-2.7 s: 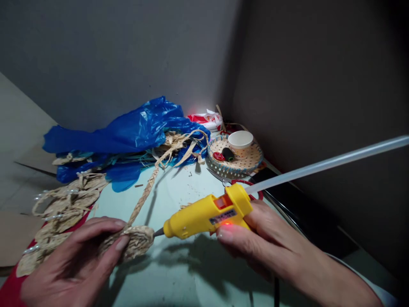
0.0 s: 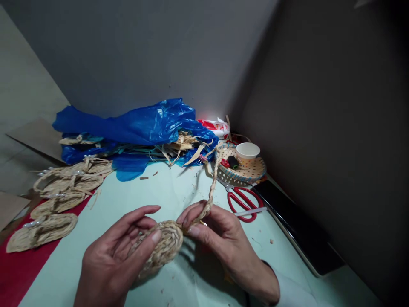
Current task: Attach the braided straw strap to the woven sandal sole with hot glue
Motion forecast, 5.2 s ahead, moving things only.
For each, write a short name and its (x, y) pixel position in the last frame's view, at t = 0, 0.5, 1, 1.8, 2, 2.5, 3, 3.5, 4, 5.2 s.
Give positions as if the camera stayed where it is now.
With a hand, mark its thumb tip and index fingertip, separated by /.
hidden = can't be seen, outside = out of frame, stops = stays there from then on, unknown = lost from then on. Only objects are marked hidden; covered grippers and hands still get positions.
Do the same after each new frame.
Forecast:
woven straw sole with braided tail: (158, 245) (171, 245) (186, 281) (178, 279) (176, 283) (174, 272) (170, 272) (173, 257) (173, 256) (171, 271)
left hand: (163, 226)/(153, 210) (155, 215)/(158, 199) (153, 219)/(148, 231) (167, 225)/(171, 229) (178, 231)/(179, 242) (165, 220)/(180, 234) (170, 232)/(172, 240) (171, 228)/(184, 223) (170, 227)/(173, 241) (154, 219)/(163, 226)
right hand: (186, 225)/(182, 231) (184, 220)/(192, 207) (188, 243)/(190, 223) (178, 252)/(184, 226) (177, 256)/(183, 231) (175, 245)/(183, 228) (172, 244)/(182, 230) (179, 227)/(187, 217) (180, 225)/(186, 216) (175, 239)/(183, 226)

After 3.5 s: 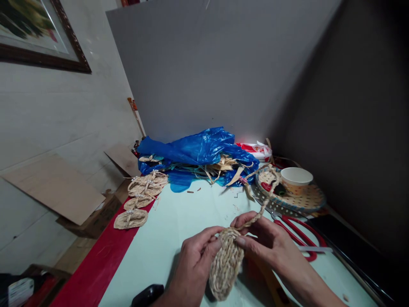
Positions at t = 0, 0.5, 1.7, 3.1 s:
woven straw sole with braided tail: (226, 263) (225, 262) (226, 273) (229, 269)
left hand: (223, 237)/(231, 237) (221, 236)/(223, 251) (209, 225)/(213, 234) (230, 253)/(218, 249)
right hand: (233, 235)/(236, 230) (232, 235)/(235, 230) (230, 245)/(232, 238) (237, 237)/(240, 241)

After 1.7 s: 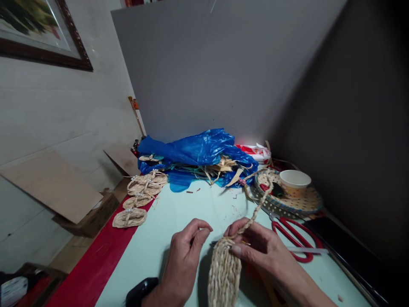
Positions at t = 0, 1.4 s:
left hand: (208, 225)/(212, 235) (228, 254)/(217, 249)
right hand: (229, 245)/(231, 238) (236, 237)/(239, 242)

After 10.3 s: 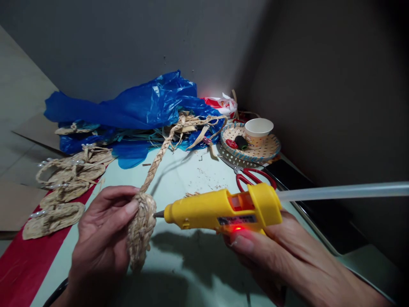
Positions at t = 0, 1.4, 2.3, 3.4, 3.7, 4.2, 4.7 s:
yellow hot glue gun: (224, 211) (216, 218) stops
woven straw sole with braided tail: (141, 229) (152, 252) (160, 240) (153, 241) (153, 244) (176, 232) (206, 258)
left hand: (141, 201)/(131, 189) (155, 220)/(149, 202) (170, 211)/(161, 206) (161, 206)/(154, 201) (159, 202)/(152, 199) (167, 198)/(158, 196) (190, 212)/(183, 205)
right hand: (222, 229)/outside (204, 198)/(203, 199) (182, 223)/(176, 221) (169, 235)/(159, 217) (161, 246)/(156, 211) (181, 223)/(167, 202) (202, 241)/(183, 222)

